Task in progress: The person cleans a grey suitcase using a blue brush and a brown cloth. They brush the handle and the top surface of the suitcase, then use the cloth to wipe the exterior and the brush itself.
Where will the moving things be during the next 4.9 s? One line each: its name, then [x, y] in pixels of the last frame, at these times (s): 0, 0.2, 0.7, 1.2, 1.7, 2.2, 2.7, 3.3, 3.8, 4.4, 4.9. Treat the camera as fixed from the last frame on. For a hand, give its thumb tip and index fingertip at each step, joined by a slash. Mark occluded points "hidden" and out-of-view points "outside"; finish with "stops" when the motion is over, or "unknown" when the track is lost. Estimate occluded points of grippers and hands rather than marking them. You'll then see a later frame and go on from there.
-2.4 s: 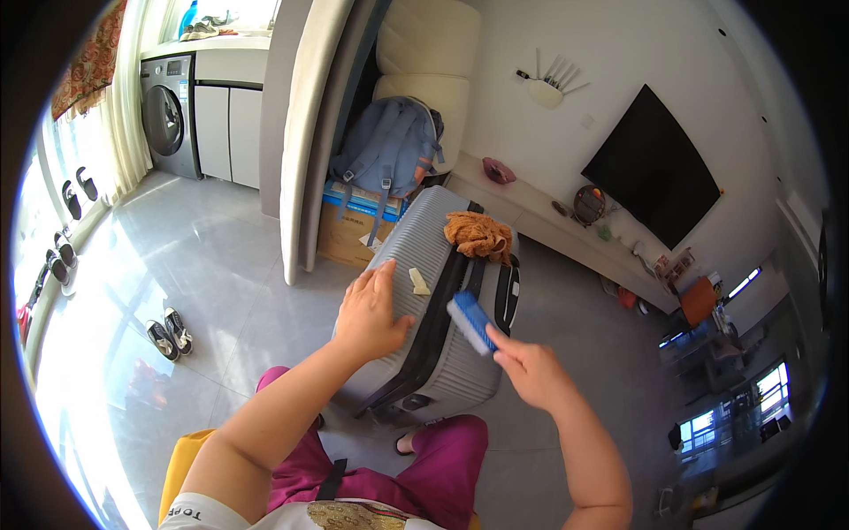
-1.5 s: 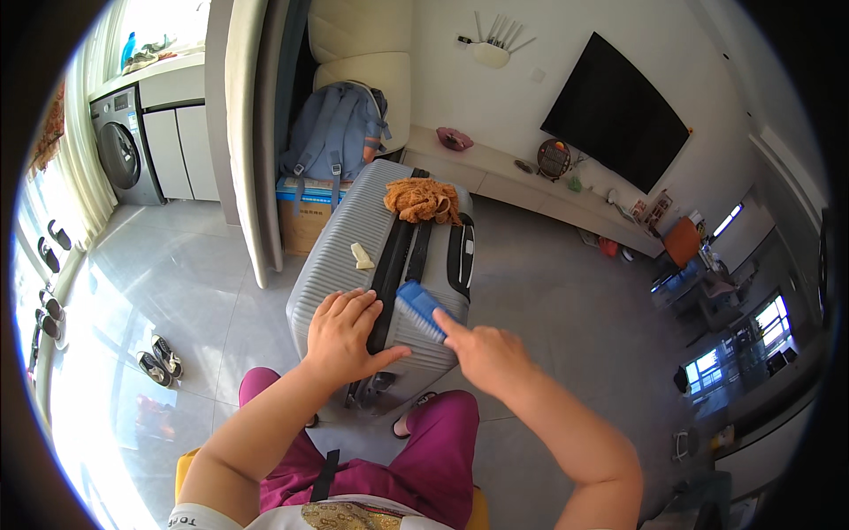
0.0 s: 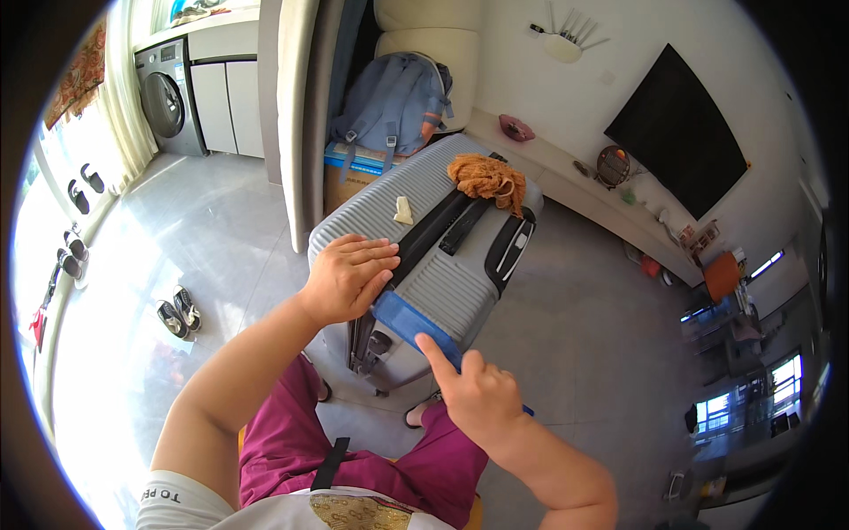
blue scrub brush: [427, 334] [465, 371] [441, 332] [446, 286] [494, 309] [506, 314] [502, 300] [452, 267] [487, 282] [495, 295] [473, 335]
right hand: [461, 378]/[429, 344] [479, 404]/[464, 369] [465, 374]/[439, 335] [467, 322]/[454, 286] [512, 339]/[497, 306] [526, 344]/[510, 313] [520, 335]/[504, 301] [470, 303]/[454, 268] [491, 320]/[488, 281] [507, 331]/[495, 294] [496, 379]/[475, 340]

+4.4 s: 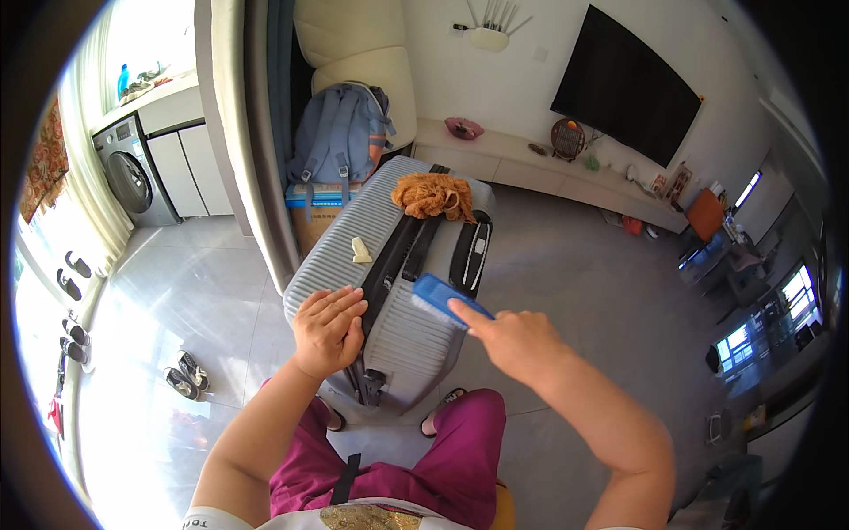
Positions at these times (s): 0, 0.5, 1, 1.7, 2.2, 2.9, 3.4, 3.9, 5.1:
blue scrub brush: [455, 305] [442, 345] [428, 311] [427, 330] [466, 277] [466, 271] [435, 289] [438, 262] [434, 284]
right hand: [474, 334]/[455, 303] [471, 379]/[445, 349] [450, 340]/[431, 306] [461, 363]/[435, 329] [477, 307]/[466, 276] [476, 308]/[464, 273] [459, 315]/[437, 282] [464, 290]/[437, 261] [471, 305]/[433, 284]

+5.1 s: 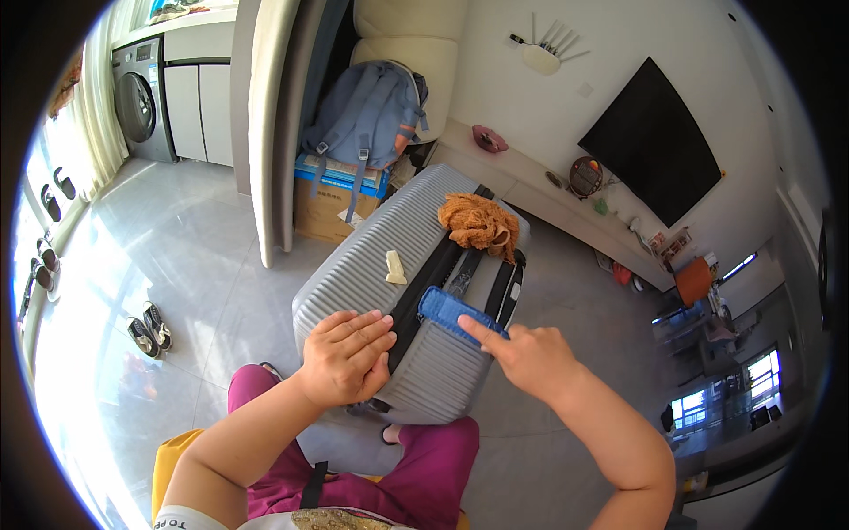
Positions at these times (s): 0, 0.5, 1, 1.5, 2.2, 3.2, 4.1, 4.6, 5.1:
blue scrub brush: [464, 319] [463, 311] [484, 291] [454, 320] [460, 315] [404, 391] [373, 350] [362, 374] [397, 343]
grey ribbed suitcase: [415, 289] [419, 290] [424, 289] [422, 291] [417, 298] [432, 314] [413, 295] [417, 297] [413, 307]
left hand: [379, 352]/[389, 337] [376, 350]/[386, 337] [373, 346]/[384, 335] [373, 349]/[385, 336] [383, 350]/[377, 343] [393, 408]/[393, 377] [362, 384]/[367, 325] [349, 412]/[358, 359] [395, 375]/[389, 331]
right hand: [496, 348]/[464, 319] [486, 348]/[466, 317] [500, 329]/[476, 296] [476, 350]/[457, 316] [467, 357]/[459, 318] [358, 450]/[396, 405] [407, 263]/[405, 240] [414, 279]/[414, 258] [406, 268]/[411, 252]

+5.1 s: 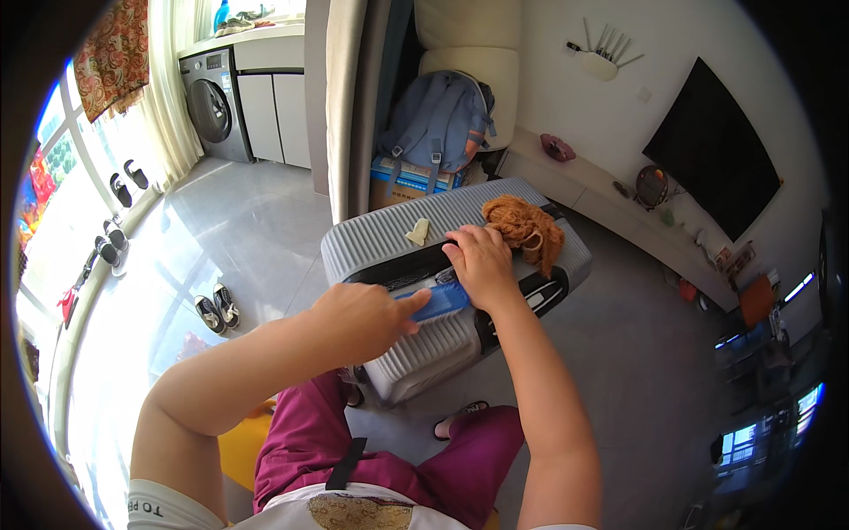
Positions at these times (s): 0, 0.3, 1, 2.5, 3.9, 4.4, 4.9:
blue scrub brush: [424, 305] [371, 307] [368, 287] [376, 283] [334, 305] [361, 247] [398, 253]
grey ribbed suitcase: [448, 281] [456, 286] [461, 284] [454, 277] [436, 263] stops
brown cloth: [524, 228] [524, 228] [524, 228] [524, 228] [526, 231] [375, 284] [383, 365]
left hand: [417, 331]/[420, 295] [362, 330]/[368, 294] [355, 318]/[362, 277] [361, 307]/[374, 271] [314, 341]/[326, 297] [357, 278]/[346, 228] [383, 268]/[381, 233]
right hand: [445, 246]/[454, 235] [461, 244]/[472, 237] [470, 244]/[483, 243] [460, 250]/[473, 240] [533, 237]/[556, 218] [383, 317]/[398, 268] [407, 405]/[393, 367]

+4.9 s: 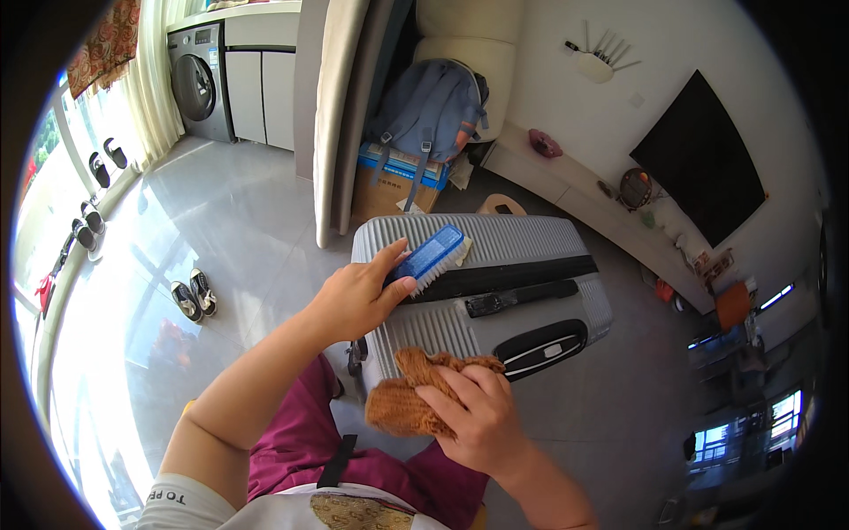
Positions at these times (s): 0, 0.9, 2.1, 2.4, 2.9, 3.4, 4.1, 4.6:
blue scrub brush: [422, 264] [394, 233] [325, 278] [342, 299] [363, 219] [383, 196] [436, 258] [505, 276]
grey ribbed suitcase: [478, 291] [458, 273] [457, 255] [463, 266] [482, 278] [486, 274] [536, 296] [546, 299]
brown cloth: [422, 391] [456, 370] [389, 235] [391, 289] [550, 268] [598, 253] stops
left hand: [408, 282]/[401, 240] [399, 275]/[383, 225] [349, 292]/[342, 275] [366, 318]/[355, 293] [385, 256]/[355, 204] [400, 235]/[382, 202] [449, 303]/[426, 242] [500, 286]/[501, 263]
right hand: [435, 422]/[425, 388] [455, 405]/[451, 371] [369, 267]/[384, 229] [380, 326]/[386, 296] [539, 271]/[566, 244] [450, 351]/[477, 298] [566, 337]/[595, 317] [536, 324]/[550, 299]

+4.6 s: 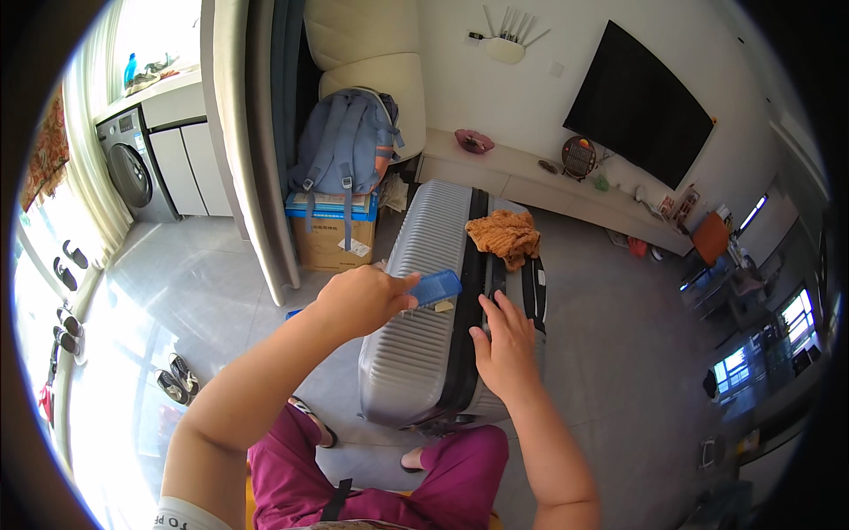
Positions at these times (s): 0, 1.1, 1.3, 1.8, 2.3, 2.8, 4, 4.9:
blue scrub brush: [419, 291] [378, 302] [380, 306] [392, 325] [389, 333] [403, 334] [352, 311] [387, 312]
pale soap sliver: [443, 306] [427, 302] [432, 303] [395, 283] [400, 322] [380, 339] [414, 344] [518, 324]
left hand: [414, 304]/[414, 279] [360, 285]/[382, 314] [363, 294]/[382, 322] [377, 311]/[394, 342] [371, 321]/[388, 348] [382, 325]/[397, 352] [345, 306]/[359, 336] [379, 343]/[383, 309]
right hand: [473, 331]/[482, 300] [433, 302]/[437, 293] [436, 303]/[441, 296] [417, 300]/[411, 280] [430, 335]/[421, 311] [421, 340]/[412, 319] [432, 359]/[424, 338] [519, 342]/[519, 324]

